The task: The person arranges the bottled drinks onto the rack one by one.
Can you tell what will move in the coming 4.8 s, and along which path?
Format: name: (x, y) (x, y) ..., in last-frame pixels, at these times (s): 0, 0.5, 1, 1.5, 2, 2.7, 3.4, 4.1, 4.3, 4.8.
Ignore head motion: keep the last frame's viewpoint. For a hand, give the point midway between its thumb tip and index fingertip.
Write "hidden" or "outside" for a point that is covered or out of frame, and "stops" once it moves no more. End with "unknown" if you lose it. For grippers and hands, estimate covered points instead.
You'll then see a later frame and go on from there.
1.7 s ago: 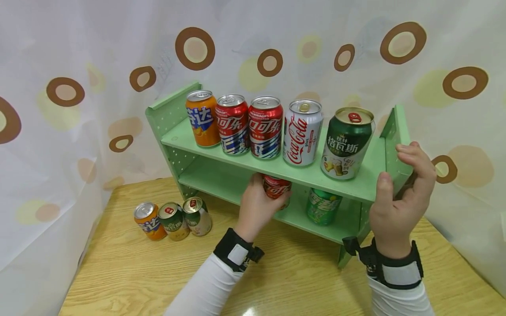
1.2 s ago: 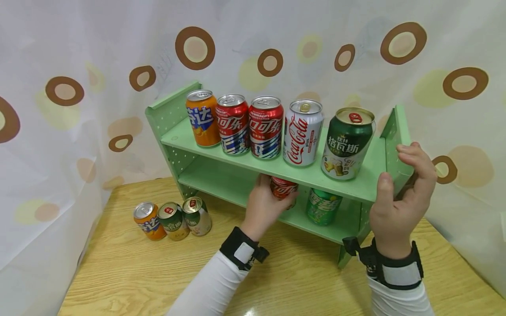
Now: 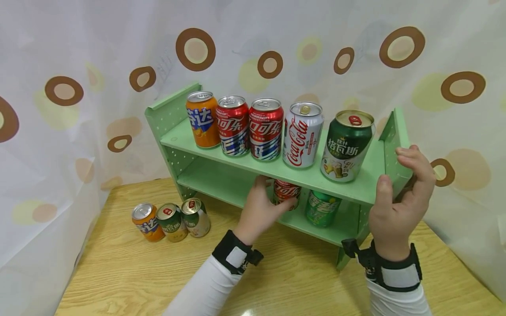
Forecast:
green and white kvass can: (195, 218) (195, 218) (195, 218) (195, 218) (198, 218) (199, 217) (203, 220) (222, 210) (228, 207) (235, 201)
left hand: (288, 184) (251, 184) (220, 190) (211, 198) (211, 202) (214, 203) (215, 205) (237, 197) (242, 194) (247, 188)

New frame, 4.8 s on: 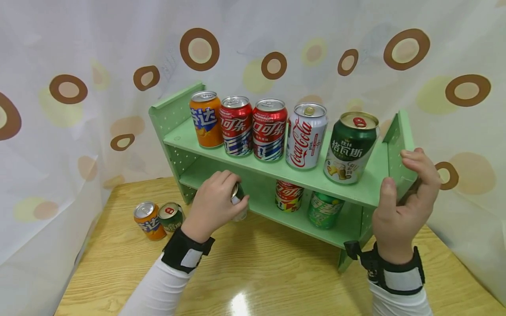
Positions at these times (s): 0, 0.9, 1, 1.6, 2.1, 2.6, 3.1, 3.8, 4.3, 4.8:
green and white kvass can: (238, 201) (245, 193) (245, 193) (244, 189) (242, 187) (241, 188) (247, 186) (254, 184) (258, 183) (259, 184)
left hand: (250, 189) (259, 180) (260, 179) (255, 176) (254, 185) (247, 188) (253, 185) (260, 181) (264, 180) (266, 181)

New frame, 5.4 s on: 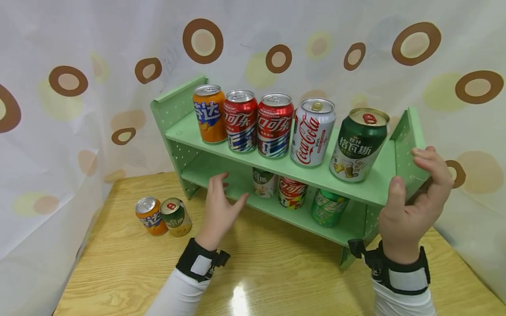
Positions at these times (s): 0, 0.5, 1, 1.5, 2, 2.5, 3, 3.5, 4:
green and yellow kvass can: (176, 217) (176, 217) (175, 215) (175, 215) (174, 215) (176, 216) (177, 218) (181, 217) (190, 205)
left hand: (245, 182) (197, 188) (186, 201) (187, 205) (183, 206) (185, 209) (186, 209) (190, 208) (200, 196)

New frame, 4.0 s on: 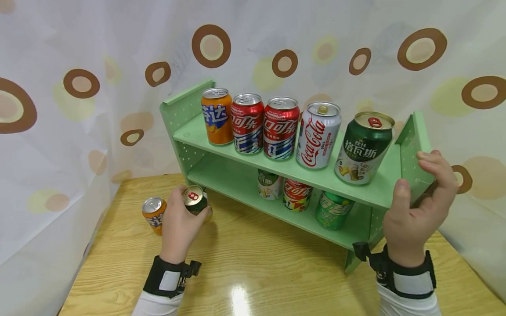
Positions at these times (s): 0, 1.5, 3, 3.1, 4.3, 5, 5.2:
green and yellow kvass can: (197, 205) (227, 181) (230, 179) (230, 179) (238, 177) (243, 175) (243, 175)
left hand: (206, 196) (236, 175) (237, 171) (237, 171) (245, 166) (249, 164) (250, 164)

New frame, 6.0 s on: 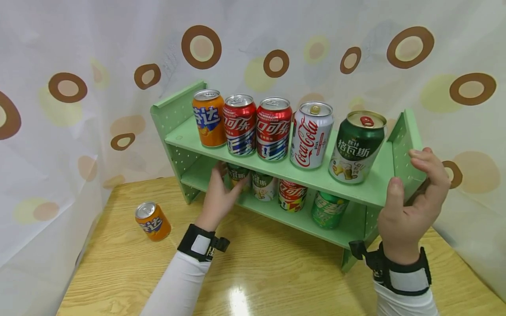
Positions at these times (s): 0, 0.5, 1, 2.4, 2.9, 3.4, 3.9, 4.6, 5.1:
orange Fanta can: (153, 222) (153, 222) (153, 222) (153, 222) (152, 222) (151, 223) (157, 214) (173, 196) (182, 188)
left hand: (241, 167) (211, 174) (175, 186) (160, 214) (161, 215) (161, 217) (167, 207) (184, 190) (193, 184)

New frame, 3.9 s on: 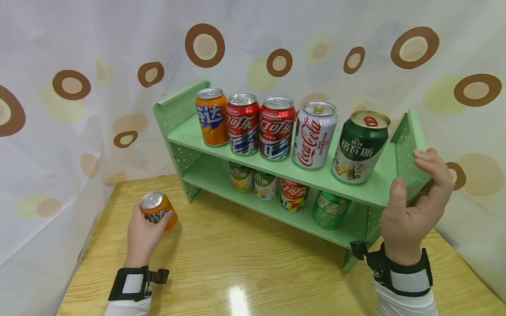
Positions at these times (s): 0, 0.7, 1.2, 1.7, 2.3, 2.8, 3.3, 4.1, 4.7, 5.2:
orange Fanta can: (159, 212) (175, 194) (184, 186) (193, 180) (203, 177) (206, 176) (207, 175) (212, 173) (214, 171) (216, 169)
left hand: (169, 206) (186, 188) (196, 183) (204, 176) (214, 172) (216, 171) (216, 170) (220, 166) (223, 164) (224, 160)

